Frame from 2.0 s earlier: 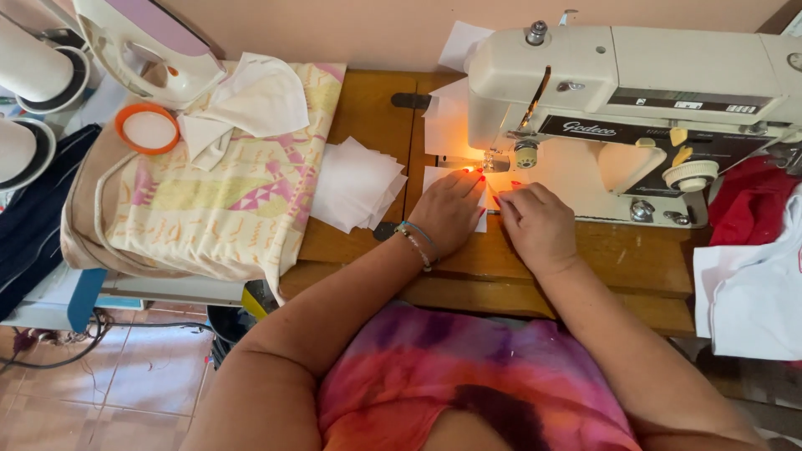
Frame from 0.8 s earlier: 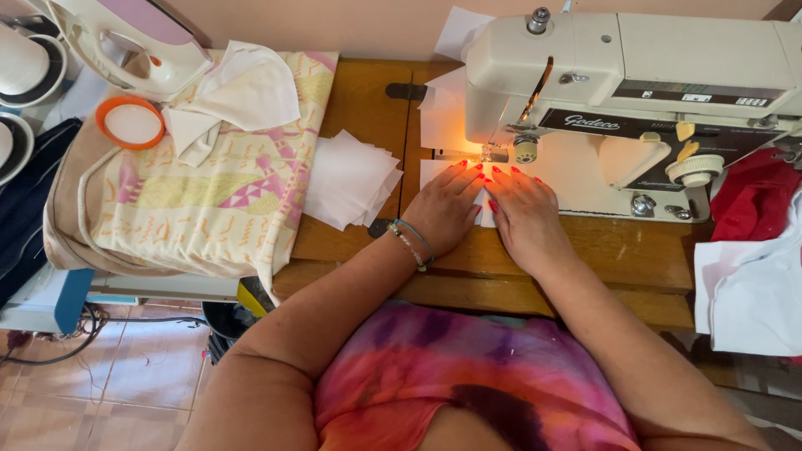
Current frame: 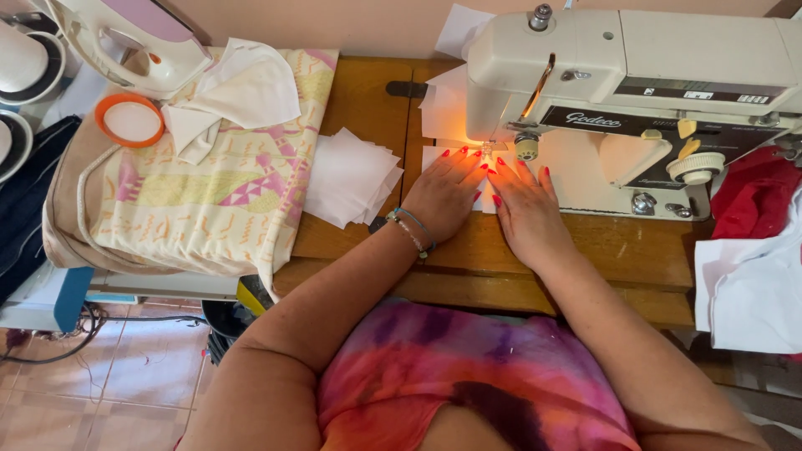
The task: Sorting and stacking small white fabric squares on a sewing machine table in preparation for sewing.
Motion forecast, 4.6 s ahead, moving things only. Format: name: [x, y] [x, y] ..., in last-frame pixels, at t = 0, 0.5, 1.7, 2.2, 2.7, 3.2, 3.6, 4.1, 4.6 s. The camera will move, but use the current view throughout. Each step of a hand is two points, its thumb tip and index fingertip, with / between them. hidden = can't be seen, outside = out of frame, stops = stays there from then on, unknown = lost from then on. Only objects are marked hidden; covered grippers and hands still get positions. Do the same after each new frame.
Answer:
white fabric square: [454, 179] [455, 170] [456, 149] [455, 141] [448, 134] stops
white fabric square: [510, 183] [511, 174] [508, 154] [508, 147] hidden hidden hidden hidden hidden
white fabric square: hidden hidden hidden hidden hidden [341, 160] [352, 149] [476, 216] [517, 204]
left hand: [478, 192]/[484, 168] [475, 198]/[476, 179] [473, 202]/[470, 173] [473, 203]/[471, 174] [382, 182]/[355, 152] [365, 168]/[351, 152] [361, 160]/[356, 148] [393, 183]/[367, 149] [382, 182]/[362, 158]
right hand: [494, 198]/[491, 178] [496, 202]/[491, 184] [491, 204]/[491, 183] [490, 202]/[494, 179] [488, 207]/[494, 181] [483, 227]/[474, 215] [483, 239]/[473, 227] [512, 219]/[501, 204] [542, 200]/[534, 200]

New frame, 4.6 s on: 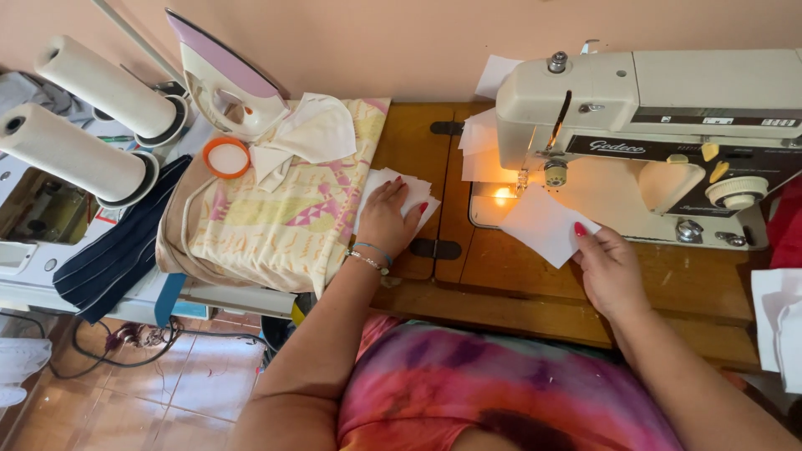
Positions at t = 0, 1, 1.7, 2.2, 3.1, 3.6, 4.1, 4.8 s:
white fabric square: [549, 227] [567, 226] [554, 217] [548, 215] [545, 211] [543, 204] [542, 195] [541, 181]
white fabric square: hidden [395, 199] [497, 220] [492, 214] [493, 206] [491, 200] [492, 193] [492, 180]
left hand: [422, 207]/[406, 186] [397, 202]/[403, 191] [521, 224]/[519, 196] [520, 228]/[521, 197] [516, 224]/[523, 198] [509, 222]/[514, 203] [503, 218]/[507, 196] [511, 225]/[511, 198]
right hand: [573, 224]/[566, 224] [599, 231]/[601, 246] [551, 243]/[544, 215] [522, 248]/[529, 219] [521, 248]/[529, 216] stops

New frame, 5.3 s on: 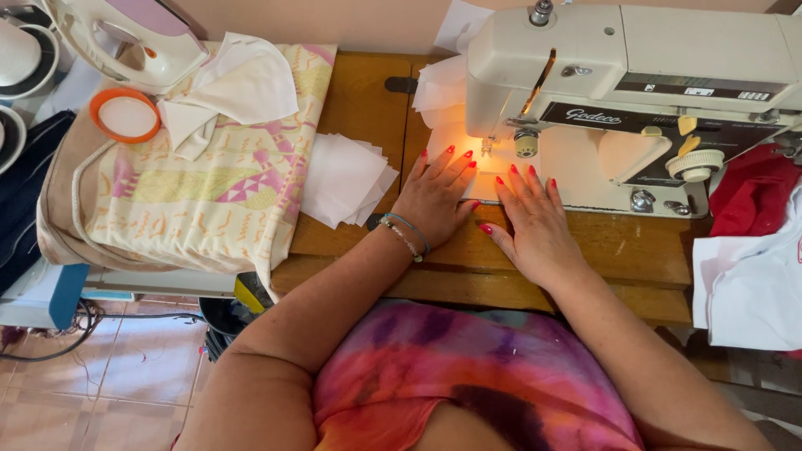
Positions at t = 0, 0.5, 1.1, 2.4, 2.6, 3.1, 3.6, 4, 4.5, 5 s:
white fabric square: [456, 143] [450, 137] [444, 131] stops
white fabric square: hidden hidden [336, 168] [520, 208] [516, 211] [523, 205] [529, 201] [518, 184] [513, 191] [512, 191]
white fabric square: hidden hidden hidden hidden hidden [335, 175] [331, 153] [457, 208] [453, 192] [453, 189]
left hand: [477, 204]/[473, 167] [477, 201]/[461, 156] [366, 200]/[352, 162] [350, 221]/[350, 178] [358, 210]/[352, 179] [328, 199]/[347, 176] [331, 171]/[333, 147] [479, 202]/[481, 179] [474, 188]/[473, 165] [481, 196]/[481, 167]
right hand: [483, 227]/[499, 186] [486, 221]/[504, 180] [483, 225]/[496, 187] [543, 210]/[539, 192] [538, 212]/[529, 198] [548, 207]/[542, 193] [556, 205]/[549, 190] [553, 208]/[562, 169] [476, 220]/[493, 177] [487, 204]/[488, 179]

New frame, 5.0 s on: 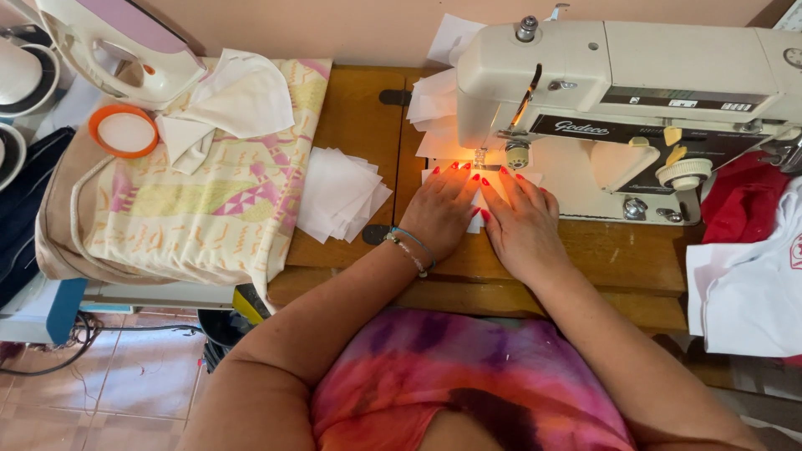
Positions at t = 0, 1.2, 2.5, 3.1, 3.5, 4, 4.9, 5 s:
white fabric square: [509, 200] [510, 182] [510, 161] [506, 152] hidden hidden hidden hidden
white fabric square: [451, 199] [454, 180] [454, 154] [451, 144] [445, 137] stops
white fabric square: hidden hidden hidden hidden [338, 181] [444, 225] [545, 202] [555, 197]
left hand: [479, 206]/[478, 177] [467, 204]/[466, 179] [471, 210]/[468, 178] [455, 198]/[455, 174] [362, 198]/[339, 163] [454, 246]/[461, 219] [369, 182]/[357, 166] [369, 172]/[362, 150]
right hand: [484, 214]/[485, 189] [484, 213]/[489, 185] [479, 219]/[493, 186] [479, 219]/[493, 186] [479, 219]/[493, 191] [457, 264]/[450, 211] [571, 212]/[571, 194] [580, 211]/[583, 192]

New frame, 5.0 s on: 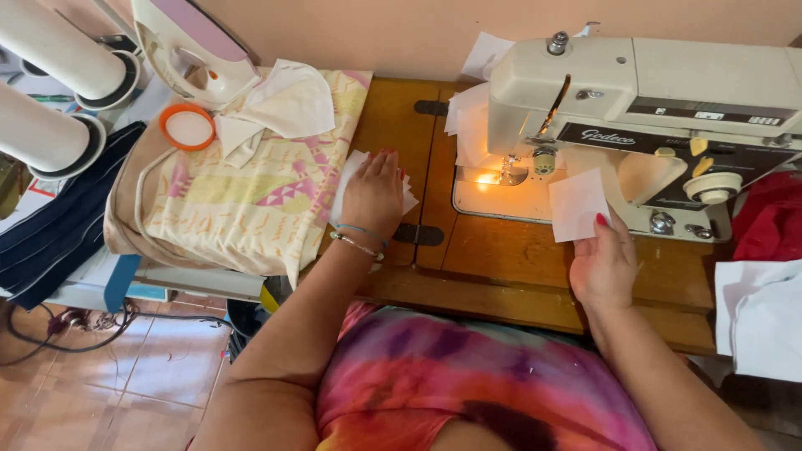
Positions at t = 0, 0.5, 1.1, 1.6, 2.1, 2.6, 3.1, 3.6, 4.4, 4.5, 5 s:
white fabric square: [578, 205] [564, 209] [525, 200] [526, 206] [525, 202] [525, 199] [526, 195] [526, 184] [526, 171] [526, 170] [525, 164]
white fabric square: hidden [369, 185] [470, 211] [475, 205] [477, 201] [477, 196] [478, 192] [477, 181] [478, 167] [478, 166] [478, 159]
left hand: [399, 173]/[394, 152] [395, 196]/[384, 177] [494, 218]/[497, 197] [492, 214]/[494, 187] [495, 211]/[501, 186] [499, 213]/[502, 183] [498, 211]/[499, 181] [482, 207]/[487, 186] [489, 215]/[488, 183] stops
right hand: [602, 219]/[606, 202] [587, 215]/[588, 195] [526, 221]/[529, 191] [505, 219]/[507, 194] [507, 208]/[509, 189] [507, 206]/[509, 185] [509, 206]/[511, 186] [510, 213]/[508, 195] [504, 215]/[507, 193] stops

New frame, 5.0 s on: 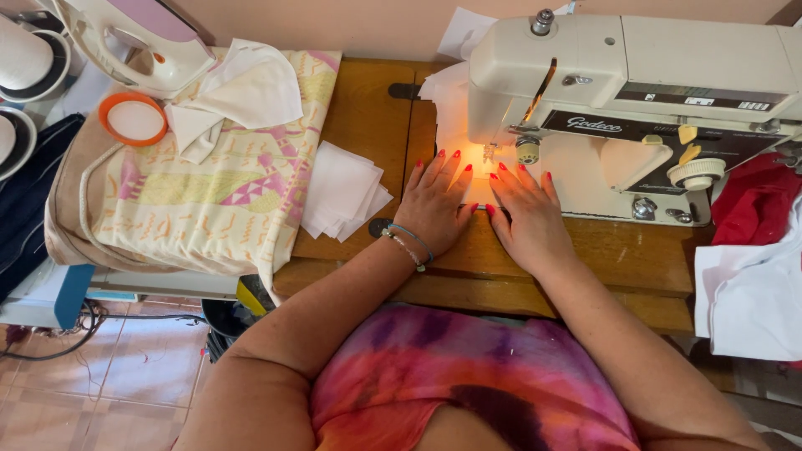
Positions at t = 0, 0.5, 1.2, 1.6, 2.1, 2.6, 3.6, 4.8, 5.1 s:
white fabric square: hidden hidden [342, 175] [484, 225] [518, 212] [506, 199] [507, 195] [507, 170] [506, 160]
white fabric square: hidden hidden hidden hidden [345, 178] [464, 194] [458, 192] [459, 167] [460, 159]
left hand: [475, 206]/[470, 169] [437, 193]/[430, 157] [352, 186]/[348, 159] [450, 229]/[450, 206] [376, 181]/[365, 166] [484, 208]/[485, 182] [472, 202]/[487, 178] [475, 198]/[471, 168] [484, 205]/[467, 162]
right hand: [489, 207]/[493, 182] [490, 208]/[492, 183] [493, 214]/[487, 194] [506, 226]/[498, 194] [533, 209]/[521, 200] [512, 210]/[514, 179] [493, 209]/[491, 185] stops

